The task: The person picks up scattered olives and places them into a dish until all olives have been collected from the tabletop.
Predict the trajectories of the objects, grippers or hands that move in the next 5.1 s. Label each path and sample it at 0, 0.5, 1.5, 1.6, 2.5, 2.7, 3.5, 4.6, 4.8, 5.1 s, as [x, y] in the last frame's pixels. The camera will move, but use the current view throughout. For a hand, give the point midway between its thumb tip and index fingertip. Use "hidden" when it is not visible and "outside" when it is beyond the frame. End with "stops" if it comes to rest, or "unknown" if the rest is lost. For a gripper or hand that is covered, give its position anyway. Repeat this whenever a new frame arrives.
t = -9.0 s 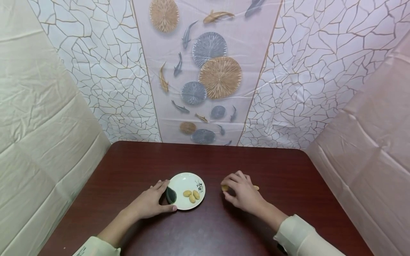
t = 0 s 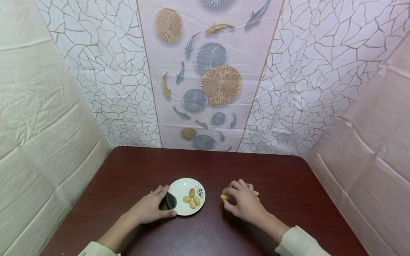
yellow olive: [225, 196] [211, 196] [200, 194] stops
right hand: [227, 197] [213, 197] [203, 194] [203, 194] [204, 191] [207, 192] [226, 195] [246, 193] stops

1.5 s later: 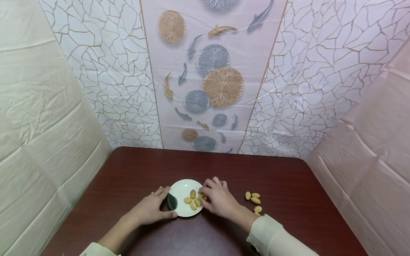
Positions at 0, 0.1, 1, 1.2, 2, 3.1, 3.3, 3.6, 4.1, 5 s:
yellow olive: [248, 196] [248, 196] [248, 196] [248, 196] hidden [247, 195] [247, 195] [246, 195] [239, 194] [212, 193]
right hand: [204, 196] [204, 196] [205, 193] [208, 193] [227, 197] [247, 195] [248, 195] [247, 195] [240, 194] [213, 193]

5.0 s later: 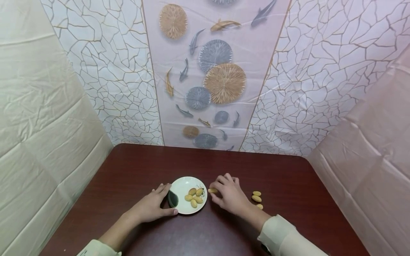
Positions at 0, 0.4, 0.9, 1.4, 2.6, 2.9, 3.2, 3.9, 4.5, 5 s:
yellow olive: [213, 191] [203, 190] [193, 194] [186, 201] [185, 205] stops
right hand: [215, 191] [206, 191] [196, 195] [189, 201] [190, 202] [195, 202] [201, 201] [220, 199] [236, 197] [247, 197]

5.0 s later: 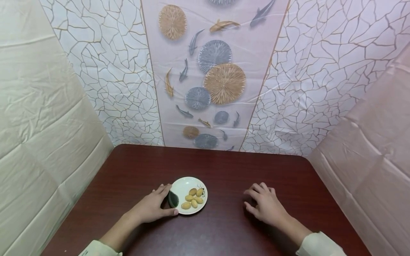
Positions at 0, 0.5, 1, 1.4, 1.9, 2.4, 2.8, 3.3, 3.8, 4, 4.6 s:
yellow olive: [257, 199] [257, 199] [257, 198] [257, 199] [255, 198] [248, 196] [238, 193] [226, 194] [214, 195] [212, 194] [199, 193]
right hand: [247, 197] [255, 197] [258, 197] [257, 198] [256, 198] [250, 195] [240, 194] [227, 194] [216, 196] [212, 195] [201, 194]

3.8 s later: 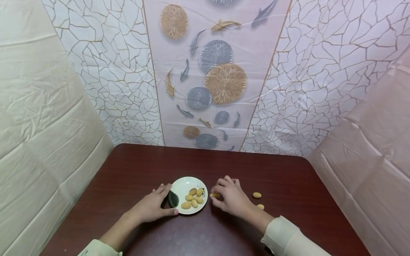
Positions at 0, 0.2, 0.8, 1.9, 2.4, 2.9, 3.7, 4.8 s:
yellow olive: [215, 195] [212, 194] [200, 193] [186, 190] [183, 191] stops
right hand: [216, 196] [213, 195] [201, 194] [186, 191] [184, 191] [186, 192] [208, 195] [248, 195]

